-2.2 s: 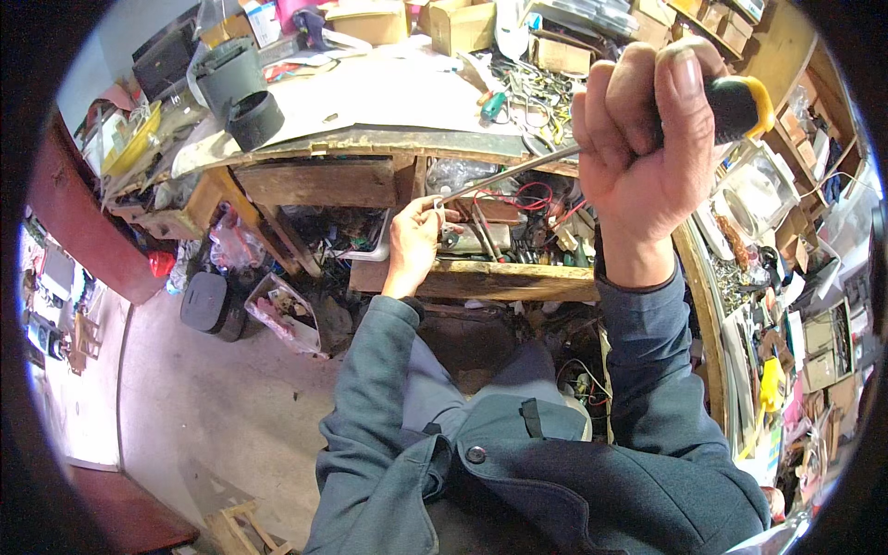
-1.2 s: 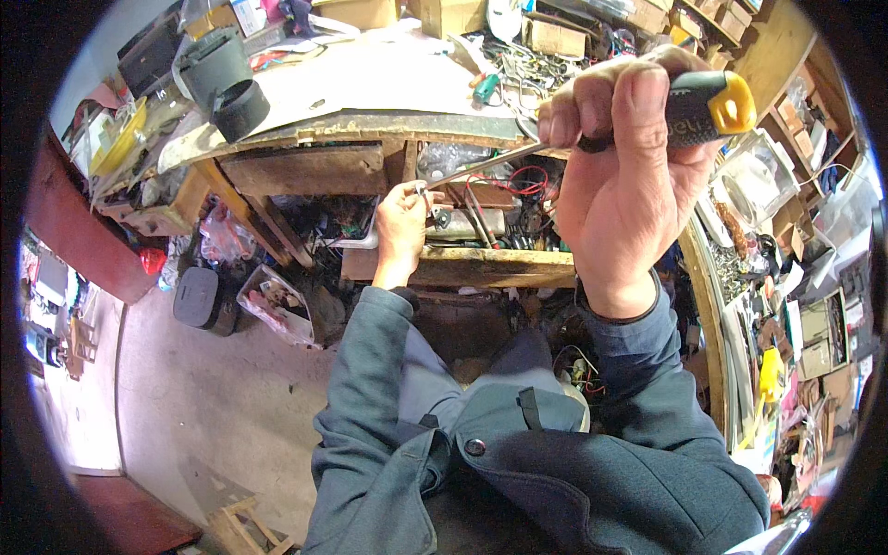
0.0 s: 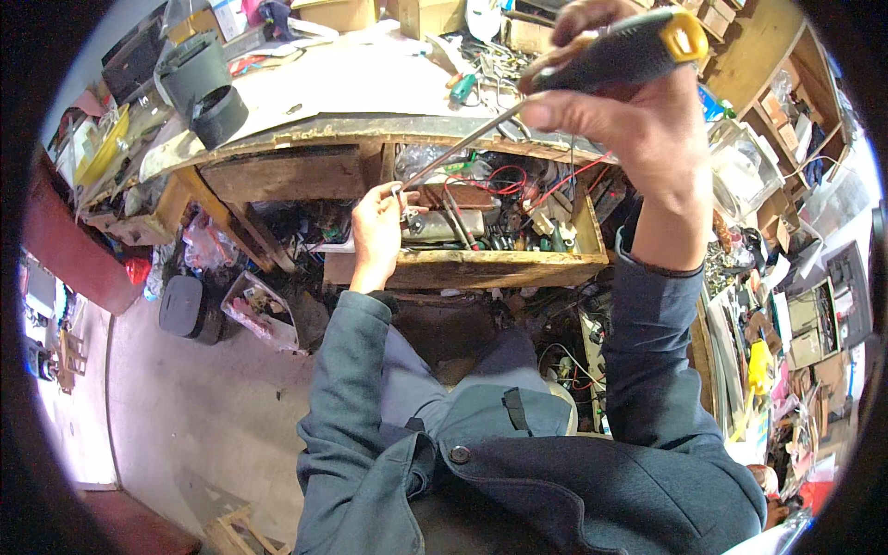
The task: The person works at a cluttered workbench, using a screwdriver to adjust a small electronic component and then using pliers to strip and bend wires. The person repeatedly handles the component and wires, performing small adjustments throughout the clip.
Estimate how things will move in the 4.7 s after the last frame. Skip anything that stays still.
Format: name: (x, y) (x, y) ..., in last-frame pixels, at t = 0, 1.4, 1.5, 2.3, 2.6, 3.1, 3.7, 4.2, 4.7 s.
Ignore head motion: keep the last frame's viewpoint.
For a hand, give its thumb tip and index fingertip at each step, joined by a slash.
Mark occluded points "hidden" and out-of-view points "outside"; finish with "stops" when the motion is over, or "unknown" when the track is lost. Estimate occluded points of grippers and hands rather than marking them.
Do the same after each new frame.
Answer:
long screwdriver with black and yellow handle: (534, 99) (539, 107) (540, 111) (551, 119) (556, 123) (554, 127) (562, 136) (564, 168) (453, 310)
small electronic component with metal strip: (408, 212) (406, 209) (407, 208) (407, 206) (409, 205) (407, 207) (410, 206) (403, 200) (333, 185)
left hand: (401, 193)/(404, 184) (402, 191)/(401, 179) (402, 191)/(401, 179) (404, 196)/(401, 179) (404, 193)/(402, 178) (403, 195)/(402, 179) (405, 195)/(402, 179) (398, 193)/(392, 175) (328, 190)/(320, 152)
right hand: (522, 89)/(564, 26) (525, 104)/(524, 83) (528, 107)/(526, 91) (535, 118)/(537, 91) (540, 120)/(541, 104) (544, 122)/(548, 108) (557, 125)/(560, 108) (573, 173)/(556, 169) (497, 349)/(461, 343)

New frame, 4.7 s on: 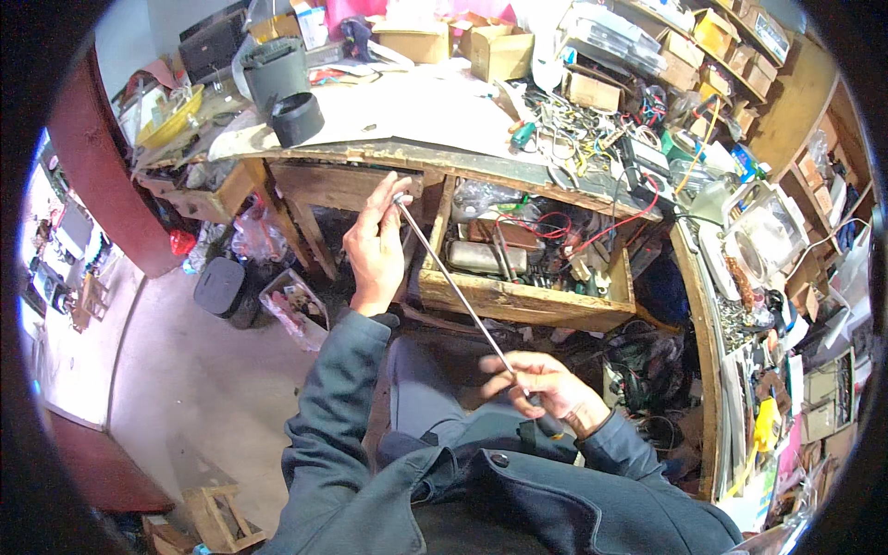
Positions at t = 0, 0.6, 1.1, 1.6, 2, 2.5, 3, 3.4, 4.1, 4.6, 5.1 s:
long screwdriver with black and yellow handle: (486, 333) (473, 320) (499, 323) (508, 324) (513, 316) (525, 316) (534, 308) (565, 258) (567, 270) stops
small electronic component with metal strip: (397, 204) (405, 219) (451, 209) (458, 212) (464, 220) (461, 226) (460, 233) (464, 254) (469, 262) (461, 257) (466, 239)
left hand: (392, 207)/(390, 173) (401, 215)/(408, 171) (445, 209)/(456, 175) (450, 217)/(461, 186) (456, 222)/(477, 202) (454, 227)/(469, 212) (456, 231)/(466, 220) (474, 228)/(480, 222) (477, 221)/(485, 244) (478, 226)/(486, 222) (460, 213)/(473, 207)
right hand: (519, 374)/(488, 365) (497, 362)/(487, 364) (511, 368)/(515, 365) (517, 361)/(515, 365) (520, 350)/(518, 356) (534, 344)/(538, 343) (549, 334)/(554, 334) (566, 268)/(575, 267) (488, 242)/(494, 235) (723, 284)/(720, 289) (530, 262)/(531, 262)

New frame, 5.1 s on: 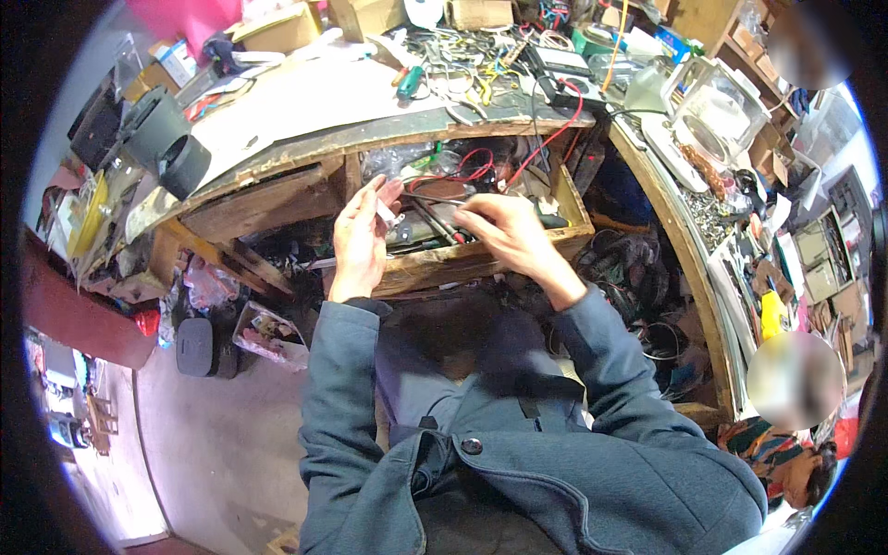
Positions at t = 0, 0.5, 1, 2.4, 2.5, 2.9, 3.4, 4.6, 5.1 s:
small electronic component with metal strip: (387, 214) (400, 197) (415, 205) (408, 212) (408, 212) (409, 212) (409, 207) (405, 199) (393, 191)
left hand: (370, 190)/(384, 177) (379, 195)/(381, 179) (385, 207)/(397, 197) (412, 218)/(402, 197) (412, 219)/(401, 195) (413, 220)/(399, 193) (408, 216)/(394, 190) (416, 213)/(412, 196) (398, 202)/(404, 192)
right hand: (460, 217)/(463, 216) (409, 219)/(413, 202) (419, 216)/(425, 197) (424, 215)/(420, 198) (423, 217)/(418, 201) (421, 217)/(419, 196) (423, 216)/(424, 189) (420, 209)/(413, 194) (478, 89)/(482, 89)

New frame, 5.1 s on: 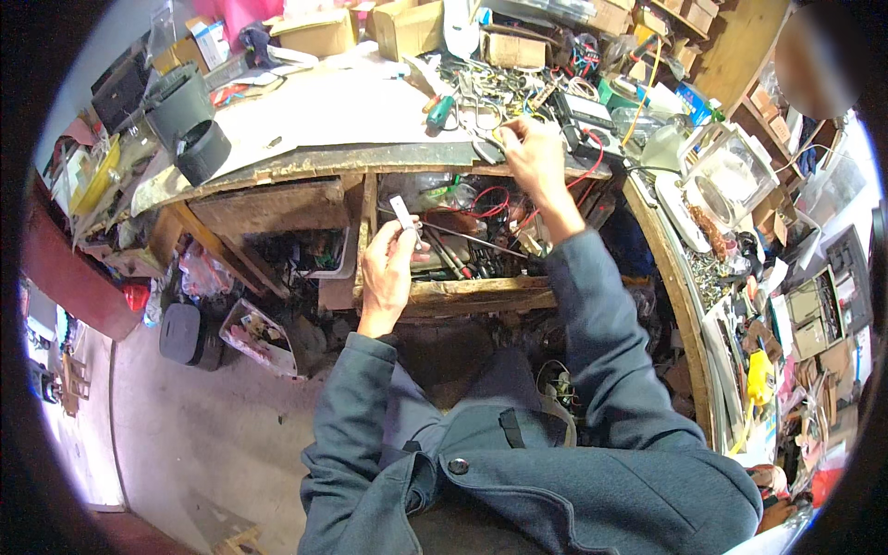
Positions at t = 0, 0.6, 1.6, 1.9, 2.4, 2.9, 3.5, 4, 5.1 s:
small electronic component with metal strip: (407, 219) (412, 209) (417, 210) (423, 222) (427, 230) stops
yellow-handled pliers: (513, 117) (521, 105) (462, 241) (460, 255) (459, 263) (466, 261) (467, 260) (469, 259) (464, 248)
left hand: (411, 231)/(417, 221) (418, 226)/(417, 217) (415, 228)/(423, 214) (426, 241)/(420, 225) (426, 248)/(418, 234) (439, 253)/(425, 225) (420, 241)/(428, 236) stops
right hand: (502, 130)/(505, 130) (526, 94)/(535, 101) (462, 250)/(476, 249) (455, 270)/(472, 261) (454, 275)/(470, 265) (464, 263)/(478, 264) (466, 267)/(482, 261) (468, 266)/(483, 259) (458, 249)/(473, 245)

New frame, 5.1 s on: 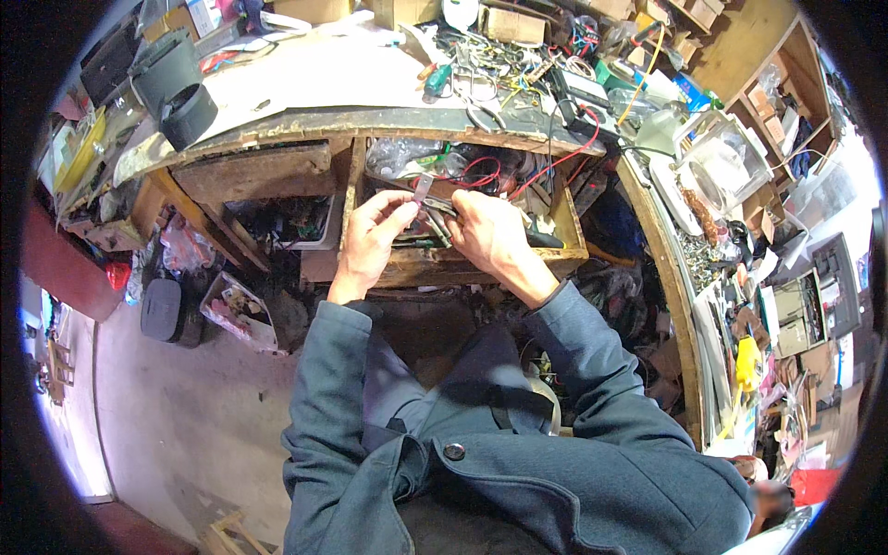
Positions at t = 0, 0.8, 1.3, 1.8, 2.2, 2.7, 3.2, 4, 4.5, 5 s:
right hand: (447, 217)/(463, 213) (448, 219)/(459, 211) (448, 217)/(459, 208) (446, 216)/(457, 206) (446, 215)/(456, 211) (442, 214)/(451, 205) (442, 213)/(448, 201) (445, 214)/(444, 197) (447, 210)/(450, 210) (445, 213)/(449, 201)

